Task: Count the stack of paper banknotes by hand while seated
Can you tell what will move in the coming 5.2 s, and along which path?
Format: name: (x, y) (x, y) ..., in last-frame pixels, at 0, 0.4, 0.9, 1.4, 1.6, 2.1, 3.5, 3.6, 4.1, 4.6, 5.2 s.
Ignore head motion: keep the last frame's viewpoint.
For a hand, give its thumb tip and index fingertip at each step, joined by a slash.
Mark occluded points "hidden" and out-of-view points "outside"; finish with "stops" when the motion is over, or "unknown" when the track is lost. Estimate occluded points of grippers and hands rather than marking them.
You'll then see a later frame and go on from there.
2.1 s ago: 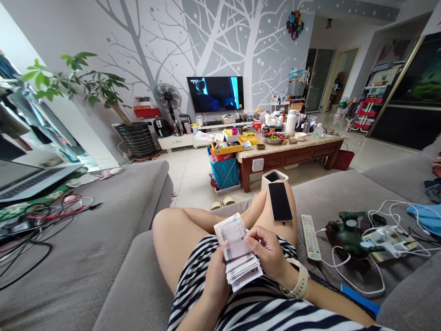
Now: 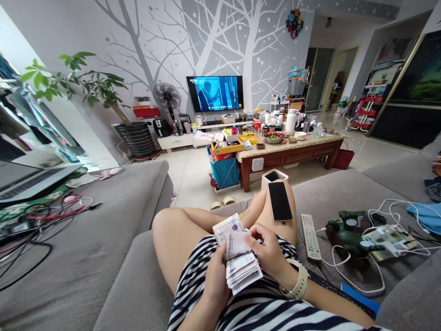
left hand: (229, 241)/(237, 235) (232, 243)/(236, 244) (236, 244)/(241, 244) (235, 243)/(242, 241) (235, 241)/(242, 240) (234, 242)/(242, 240) (240, 246)/(241, 243) (239, 246)/(241, 243) (232, 240)/(237, 240) (233, 241)/(237, 243) (233, 238)/(240, 236)

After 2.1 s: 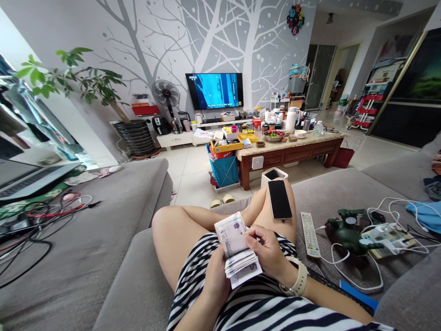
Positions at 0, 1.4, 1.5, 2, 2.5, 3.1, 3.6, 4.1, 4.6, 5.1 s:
right hand: (246, 237)/(245, 246) (245, 232)/(253, 242) (246, 232)/(253, 242) (245, 235)/(253, 246) (245, 235)/(244, 242) (247, 235)/(248, 247) (244, 234)/(253, 242) (246, 231)/(253, 242) (247, 234)/(248, 243) (248, 233)/(249, 247)

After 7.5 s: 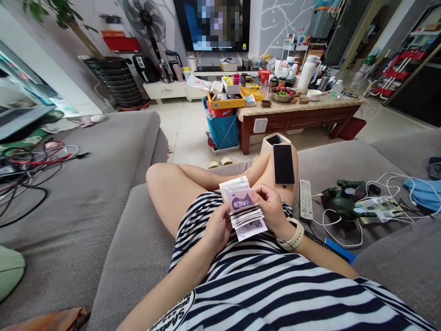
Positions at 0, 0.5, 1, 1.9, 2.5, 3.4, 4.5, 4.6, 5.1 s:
right hand: (250, 192)/(252, 200) (248, 204)/(247, 206) (248, 196)/(256, 206) (245, 201)/(246, 207) (248, 199)/(247, 207) (245, 197)/(251, 205) (246, 198)/(251, 206) (246, 198)/(250, 205) (246, 198)/(245, 202)

